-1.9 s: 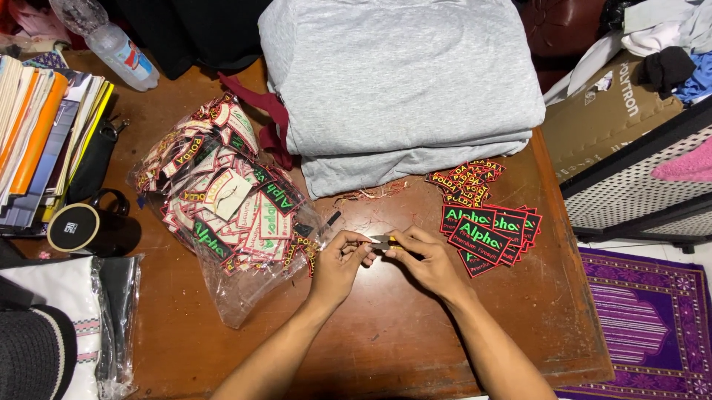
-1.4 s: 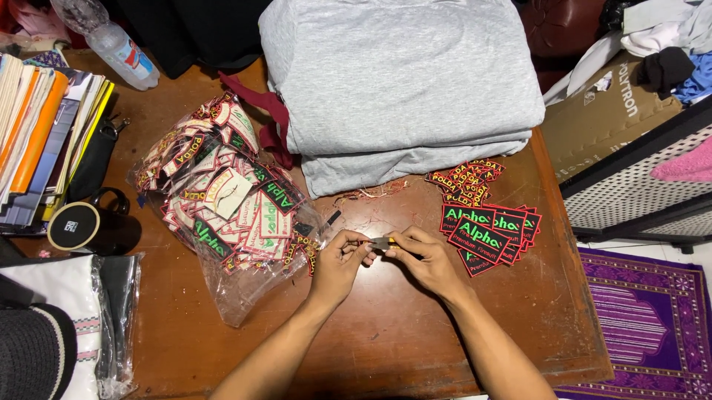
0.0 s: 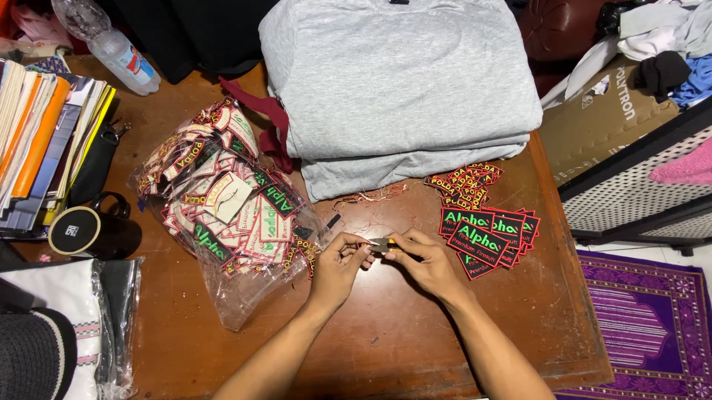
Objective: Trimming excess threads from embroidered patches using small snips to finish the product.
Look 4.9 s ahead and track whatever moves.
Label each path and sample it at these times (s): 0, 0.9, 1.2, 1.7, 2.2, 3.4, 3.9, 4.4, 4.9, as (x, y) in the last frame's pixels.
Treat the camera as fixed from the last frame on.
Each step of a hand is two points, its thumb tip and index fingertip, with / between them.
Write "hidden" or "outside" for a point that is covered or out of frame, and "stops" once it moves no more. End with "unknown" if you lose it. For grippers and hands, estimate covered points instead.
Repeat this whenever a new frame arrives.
small thread snips with yellow grips: (389, 244) (390, 245) (391, 246) (397, 236) (396, 247) (390, 257) (405, 236) (415, 242) (400, 272)
curved black POLDA patch: (366, 246) (365, 245) (365, 247) (368, 246) (378, 255) (379, 268) (378, 252) (378, 241) (378, 268)
left hand: (369, 249)/(368, 244) (368, 249)/(368, 244) (369, 249)/(367, 246) (366, 246)/(365, 243) (372, 251)/(375, 244) (376, 257)/(379, 252) (372, 249)/(373, 243) (370, 247)/(372, 234) (375, 273)/(377, 271)
right hand: (387, 254)/(384, 235) (387, 253)/(383, 239) (388, 252)/(382, 239) (394, 246)/(393, 226) (394, 256)/(387, 237) (391, 266)/(381, 247) (406, 238)/(395, 223) (396, 247)/(398, 237) (394, 280)/(387, 270)

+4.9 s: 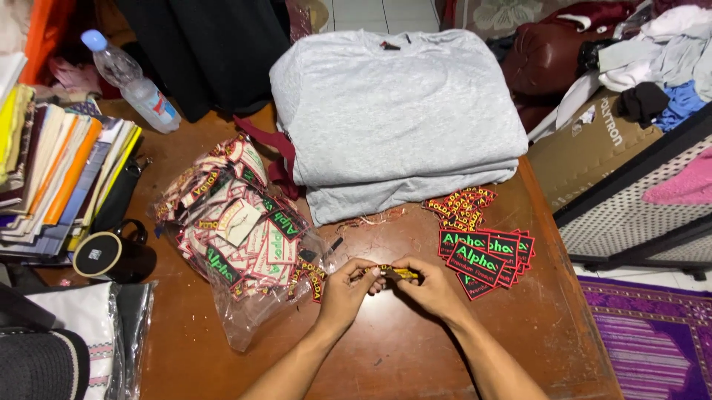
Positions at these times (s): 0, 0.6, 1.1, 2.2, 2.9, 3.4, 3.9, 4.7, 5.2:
small thread snips with yellow grips: (403, 272) (409, 276) (405, 283) (401, 264) (416, 274) (410, 290) (407, 288) (415, 282) (406, 288)
curved black POLDA patch: (380, 268) (385, 277) (383, 279) (374, 262) (366, 288) (376, 312) (373, 300) stops
left hand: (377, 272)/(380, 270) (378, 280)/(381, 280) (379, 283)/(382, 286) (366, 267)/(372, 259) (363, 286)/(367, 279) (370, 305)/(373, 302) (360, 294)/(375, 290) (362, 300)/(368, 285) (369, 307)/(369, 286)
right hand: (397, 280)/(390, 270) (397, 279)/(391, 265) (393, 285)/(389, 285) (392, 268)/(390, 267) (403, 280)/(397, 259) (405, 300)/(396, 291) (408, 295)/(397, 282) (412, 292)/(404, 276) (412, 292)/(395, 282)

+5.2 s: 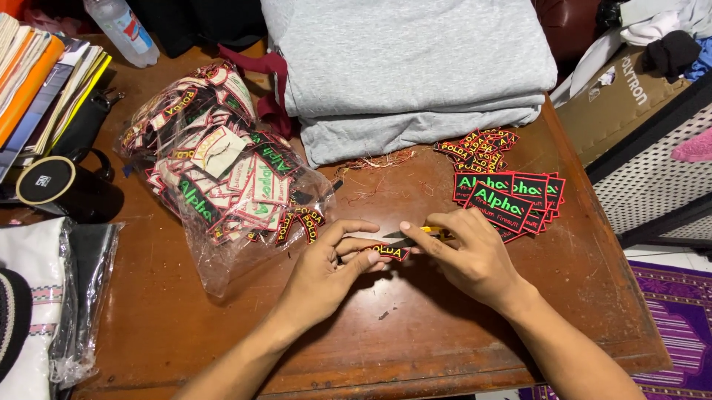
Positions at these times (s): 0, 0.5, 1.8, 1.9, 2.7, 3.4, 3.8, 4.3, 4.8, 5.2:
small thread snips with yellow grips: (418, 234) (413, 237) (406, 243) (406, 244) (401, 241) (396, 241) (397, 246) (395, 254) (394, 245) (395, 246)
curved black POLDA patch: (385, 251) (391, 258) (379, 233) (378, 233) (381, 233) (381, 234) (383, 234) (374, 244) (375, 230) (380, 232)
left hand: (376, 256)/(377, 235) (381, 261)/(374, 221) (366, 240)/(368, 220) (366, 242)/(368, 221) (379, 255)/(382, 232) (379, 255)/(385, 235) (379, 257)/(385, 237) (372, 254)/(379, 234) (370, 249)/(370, 236) (376, 253)/(380, 243)
right hand: (425, 241)/(406, 226) (411, 250)/(399, 231) (408, 254)/(405, 232) (409, 252)/(406, 232) (402, 255)/(406, 223) (397, 252)/(401, 227) (399, 256)/(399, 233) (400, 265)/(400, 245) (399, 260)/(396, 233) (401, 259)/(397, 237)

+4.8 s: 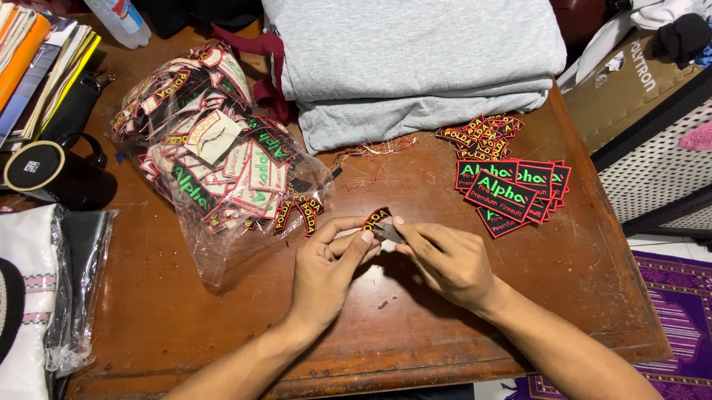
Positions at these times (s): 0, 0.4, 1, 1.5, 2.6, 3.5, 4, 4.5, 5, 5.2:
small thread snips with yellow grips: (395, 234) (395, 235) (396, 235) (409, 219) (402, 229) (400, 227) (400, 227) (401, 227) (437, 220) (416, 238)
curved black POLDA patch: (375, 219) (380, 221) (381, 221) (377, 218) (378, 220) (371, 217) (372, 219) (374, 221) (377, 225) (384, 231)
left hand: (370, 239)/(370, 225) (376, 243)/(380, 233) (375, 245)/(379, 236) (372, 239)/(374, 232) (373, 239)/(380, 224) (368, 232)/(369, 211) (369, 235)/(373, 217) (373, 236)/(378, 219) (375, 239)/(379, 225) (384, 244)/(388, 232)
right hand: (400, 249)/(397, 223) (402, 249)/(398, 226) (401, 248)/(399, 227) (414, 230)/(405, 208) (402, 241)/(403, 217) (401, 236)/(397, 215) (403, 237)/(399, 214) (402, 235)/(400, 214) (442, 237)/(435, 214) (404, 240)/(399, 230)

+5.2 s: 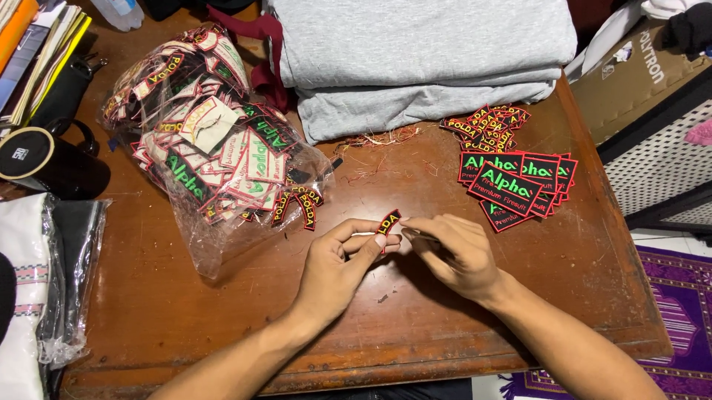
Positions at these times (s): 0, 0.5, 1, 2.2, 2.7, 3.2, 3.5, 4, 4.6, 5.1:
small thread snips with yellow grips: (418, 233) (424, 243) (428, 244) (418, 251) (425, 241) (430, 224) (424, 233) stops
curved black POLDA patch: (386, 226) (395, 235) (402, 239) (400, 240) (397, 236) (393, 235) (385, 256) (386, 255) (389, 252) (389, 258)
left hand: (385, 239)/(390, 226) (392, 248)/(400, 240) (395, 252)/(405, 244) (394, 251)/(402, 242) (388, 246)/(397, 239) (390, 247)/(395, 239) (392, 244)/(396, 253) (401, 254)/(390, 246) (362, 217)/(368, 252) (395, 251)/(397, 255)
right hand: (407, 235)/(401, 224) (402, 244)/(403, 233) (410, 241)/(414, 235) (401, 252)/(409, 236) (407, 242)/(415, 228) (405, 228)/(407, 229) (397, 240)/(401, 244) (402, 240)/(408, 245) (406, 236)/(412, 242) (397, 241)/(401, 247)

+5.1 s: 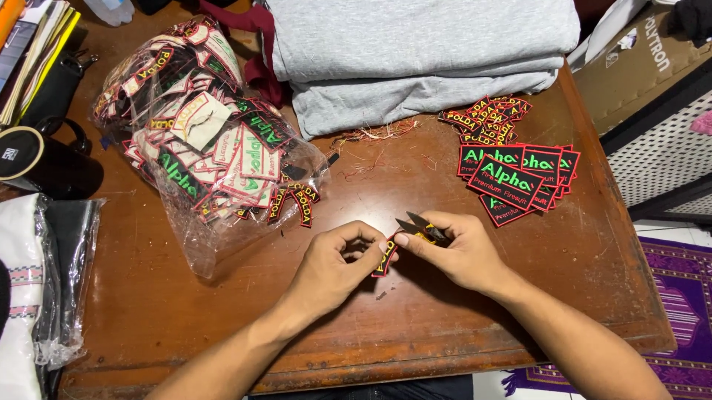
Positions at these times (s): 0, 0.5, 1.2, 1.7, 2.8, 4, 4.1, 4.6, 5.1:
small thread snips with yellow grips: (425, 230) (423, 233) (434, 221) (424, 223) (432, 242) (429, 243) (428, 244) (418, 255) (416, 255)
curved black POLDA patch: (385, 256) (382, 258) (402, 249) (401, 248) (393, 244) (390, 255) stops
left hand: (390, 249)/(393, 252) (392, 244)/(394, 252) (397, 263)/(403, 253) (394, 256)/(400, 237) (394, 253)/(394, 237) (383, 262)/(382, 255) (383, 263)/(383, 257) (381, 267)/(386, 259) (376, 267)/(386, 259)
right hand: (392, 238)/(397, 244) (398, 243)/(399, 245) (409, 231)/(412, 238) (401, 233)/(411, 245) (405, 251)/(399, 238) (416, 257)/(416, 222) (418, 257)/(417, 224) (418, 262)/(414, 237) (418, 261)/(413, 236)

